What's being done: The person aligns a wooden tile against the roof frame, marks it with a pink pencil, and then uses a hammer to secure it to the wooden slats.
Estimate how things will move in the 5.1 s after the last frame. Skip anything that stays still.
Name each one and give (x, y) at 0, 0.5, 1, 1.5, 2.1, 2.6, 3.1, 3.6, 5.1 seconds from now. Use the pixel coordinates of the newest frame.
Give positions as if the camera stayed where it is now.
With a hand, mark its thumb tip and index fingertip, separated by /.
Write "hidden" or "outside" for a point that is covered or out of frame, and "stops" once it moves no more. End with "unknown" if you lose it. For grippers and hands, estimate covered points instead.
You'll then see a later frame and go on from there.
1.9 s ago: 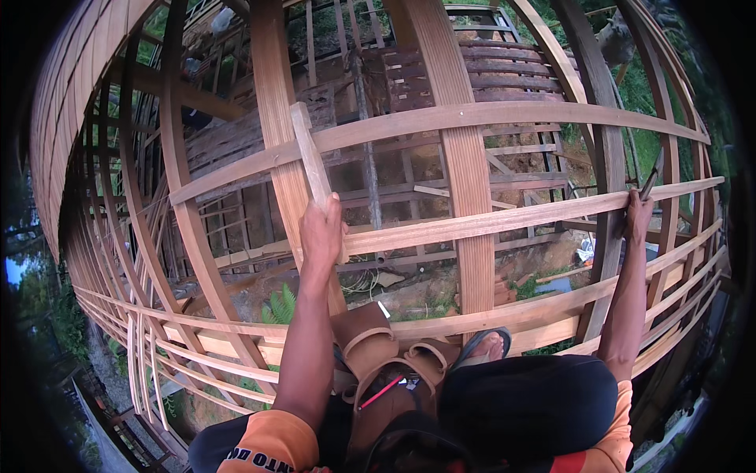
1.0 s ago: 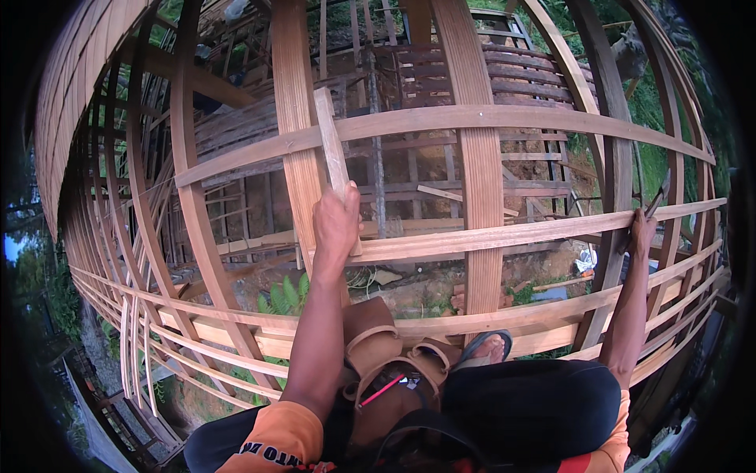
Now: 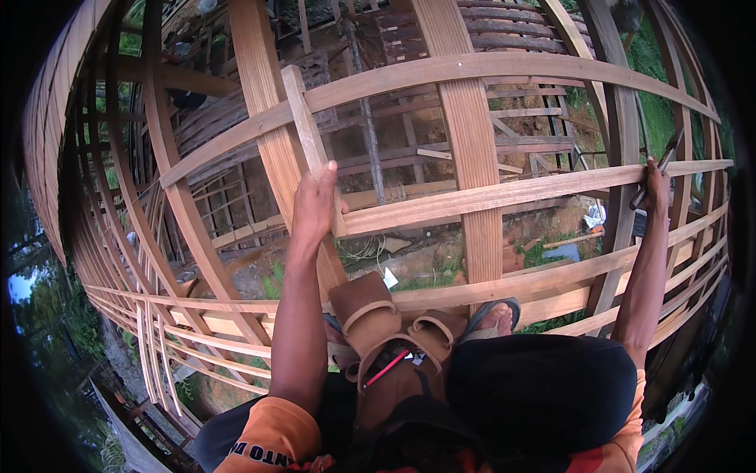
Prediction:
short wooden spacer stick: (315, 150) (312, 149) (317, 150) (323, 140) (336, 127) (338, 128) (318, 149) (316, 150) (337, 138)
hatchet with wooden handle: (659, 169) (460, 219) (410, 208) (425, 180) (446, 178) (419, 165) (386, 167) (385, 173) (350, 224)
long wooden batten: (537, 188) (538, 185) (532, 183) (530, 179) (506, 196) (537, 188) (540, 187) (527, 180) (481, 197)
left hand: (332, 163)/(334, 180) (328, 164)/(330, 179) (336, 165)/(335, 186) (336, 158)/(323, 168) (355, 158)/(333, 154) (355, 156)/(335, 151) (321, 163)/(323, 168) (324, 165)/(323, 162) (354, 163)/(326, 193)
right hand: (648, 156)/(646, 167) (489, 214)/(487, 195) (452, 206)/(447, 194) (454, 203)/(456, 177) (437, 214)/(433, 182) (418, 205)/(424, 176) (395, 203)/(407, 181) (395, 205)/(402, 182) (373, 255)/(373, 230)

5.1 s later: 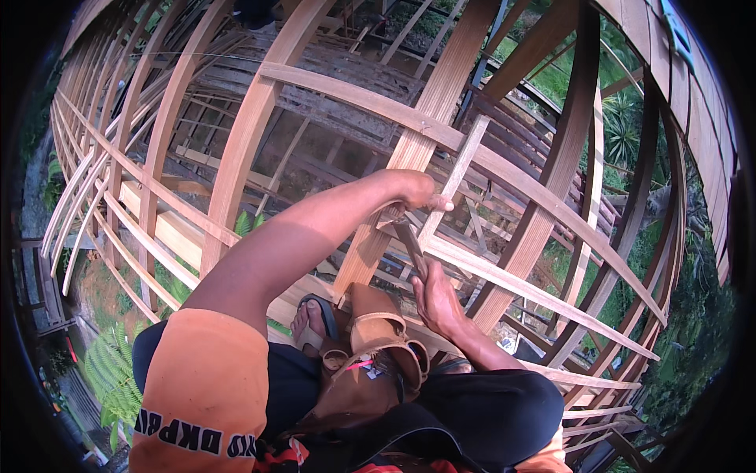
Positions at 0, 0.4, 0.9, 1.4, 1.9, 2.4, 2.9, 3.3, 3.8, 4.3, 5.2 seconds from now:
short wooden spacer stick: (454, 182) (454, 182) (447, 183) (450, 183) (456, 177) (449, 184) (435, 176) (436, 175) (434, 175) (469, 159) (524, 272)
hatchet with wooden handle: (411, 246) (426, 268) (437, 282) (419, 276) (435, 264) (407, 248) (484, 333) (514, 324) (515, 319) (522, 322) (499, 233)
long wooden batten: (520, 287) (521, 288) (528, 292) (523, 288) (524, 290) (519, 290) (534, 294) (538, 290) (537, 290) (528, 289) (528, 289)
left hand: (453, 208)/(408, 209) (456, 206)/(409, 215) (447, 212)/(413, 204) (452, 206)/(403, 211) (455, 209)/(411, 206) (452, 208)/(405, 209) (435, 200)/(393, 204) (432, 200)/(395, 208) (437, 197)/(403, 206) (470, 179)/(452, 167) (501, 284)/(497, 259)
right hand: (415, 280)/(424, 262) (421, 292)/(429, 272) (452, 307)/(463, 282) (425, 301)/(425, 280) (429, 288)/(427, 267) (412, 283)/(416, 269) (483, 346)/(472, 346) (511, 332)/(499, 339) (512, 331)/(500, 334) (518, 332)/(507, 338) (468, 245)/(471, 232)

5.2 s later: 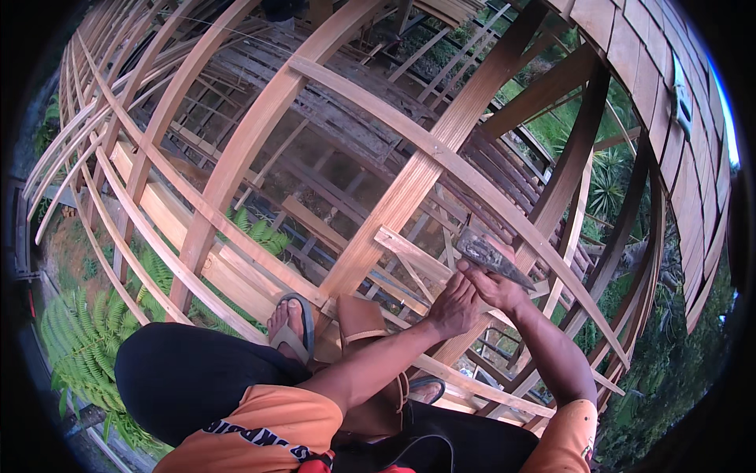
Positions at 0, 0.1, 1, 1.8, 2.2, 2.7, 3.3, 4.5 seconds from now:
short wooden spacer stick: (502, 302) (510, 309) (502, 313) (418, 102) (381, 98) (395, 101) (381, 92) (455, 121)
hatchet with wooden handle: (491, 260) (475, 262) (434, 250) (420, 273) (405, 271) (404, 264) (533, 292) (440, 272)
left hand: (479, 311)/(478, 286) (483, 315)/(483, 292) (480, 321)/(486, 297) (413, 118)/(400, 103) (378, 112)/(367, 97) (390, 110)/(379, 94) (379, 108)/(368, 93) (456, 134)/(440, 121)
right hand: (463, 267)/(466, 255) (446, 267)/(454, 254) (445, 259)/(454, 251) (407, 294)/(416, 288) (402, 285)/(404, 294) (400, 282)/(406, 287) (515, 319)/(478, 279) (431, 287)/(431, 308)

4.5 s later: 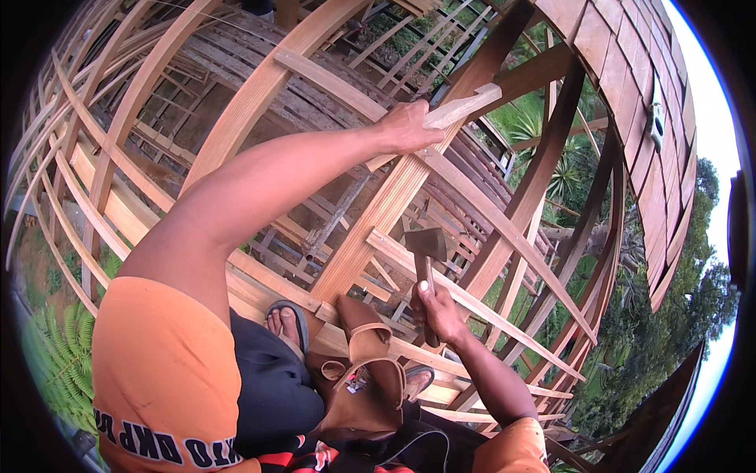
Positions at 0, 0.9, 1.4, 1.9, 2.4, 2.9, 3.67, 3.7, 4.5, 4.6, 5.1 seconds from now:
short wooden spacer stick: (435, 121) (492, 297) (517, 290) (485, 249) (482, 246) (482, 248) (507, 247) (506, 247) (466, 235) (463, 232) (468, 238)
hatchet with wooden handle: (425, 267) (501, 293) (528, 289) (493, 237) (490, 238) (486, 244) (499, 270) (497, 271) (526, 341) stops
left hand: (437, 133)/(419, 119) (433, 354)/(415, 348) (340, 383)/(339, 379) (350, 389)/(352, 382) (401, 395)/(396, 384) (456, 257)/(456, 259) (484, 280)/(479, 284) (484, 282)/(479, 286) (463, 248)/(464, 224) (459, 247)/(462, 224) (462, 250)/(467, 230)
right hand: (420, 283)/(419, 301) (479, 313)/(486, 296) (510, 295)/(512, 287) (476, 256)/(481, 250) (466, 257)/(474, 259) (467, 261)/(473, 265) (482, 292)/(488, 292) (482, 292)/(488, 293) (517, 332)/(515, 334) (521, 334)/(519, 335) (525, 329)/(523, 329)

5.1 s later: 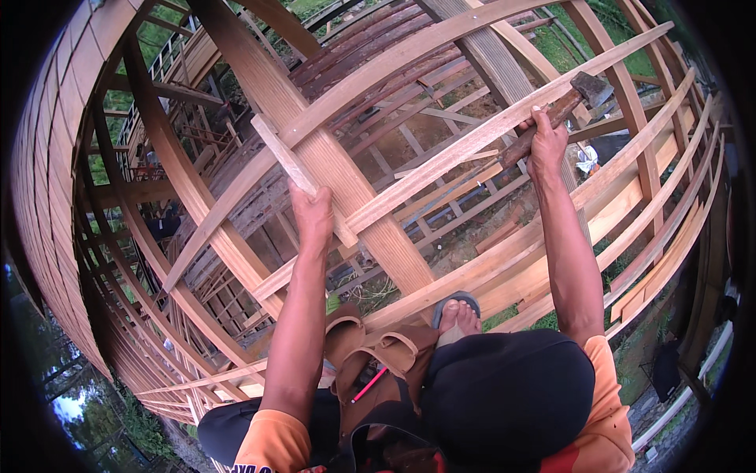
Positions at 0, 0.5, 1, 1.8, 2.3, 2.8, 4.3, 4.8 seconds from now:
hatchet with wooden handle: (560, 111) (560, 113) (564, 115) (565, 115) (565, 113) (561, 113) (555, 124) (424, 248)
long wooden batten: (461, 150) (454, 157) (457, 158) (457, 160) (464, 151) (469, 145) (463, 154) (449, 162)
small metal nail: hidden hidden hidden hidden hidden (542, 110) hidden (381, 220)
left hand: (324, 187)/(309, 167) (325, 190)/(311, 174) (325, 191)/(312, 177) (321, 187)/(281, 165) (337, 195)/(319, 173) (540, 116)/(536, 106) (374, 219)/(373, 214) (379, 220)/(376, 216)
right hand: (535, 107)/(535, 109) (535, 107)/(536, 109) (537, 111)/(536, 115) (538, 111)/(537, 116) (539, 112)/(539, 117) (530, 112)/(527, 114) (529, 124)/(528, 126) (422, 273)/(418, 244)

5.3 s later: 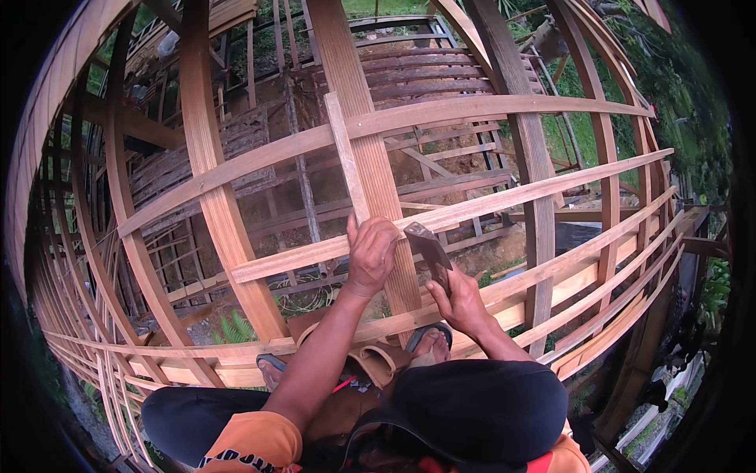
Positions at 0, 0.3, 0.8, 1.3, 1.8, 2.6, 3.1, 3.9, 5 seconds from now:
short wooden spacer stick: (351, 169) (351, 169) (332, 180) (330, 178) (345, 173) (358, 170) (366, 169) (353, 171) (371, 166)
hatchet with wooden handle: (433, 258) (517, 179) (513, 177) (521, 177) (528, 170) (463, 276) (465, 274) (565, 390) (425, 257)
long wooden batten: (472, 208) (465, 208) (459, 213) (458, 213) (457, 211) (464, 208) (470, 208) (455, 208) (468, 211)
left hand: (395, 236)/(396, 233) (388, 241)/(389, 234) (346, 174)/(327, 169) (347, 185)/(330, 172) (369, 193)/(363, 206) (377, 194)/(370, 219) (382, 195)/(373, 214) (370, 196)/(364, 226) (386, 195)/(379, 214)
right hand: (428, 283)/(434, 258) (509, 193)/(522, 188) (504, 190)/(519, 185) (510, 188)/(528, 176) (513, 186)/(531, 172) (428, 296)/(432, 282) (433, 293)/(446, 273) (538, 411)/(531, 335) (411, 274)/(422, 272)

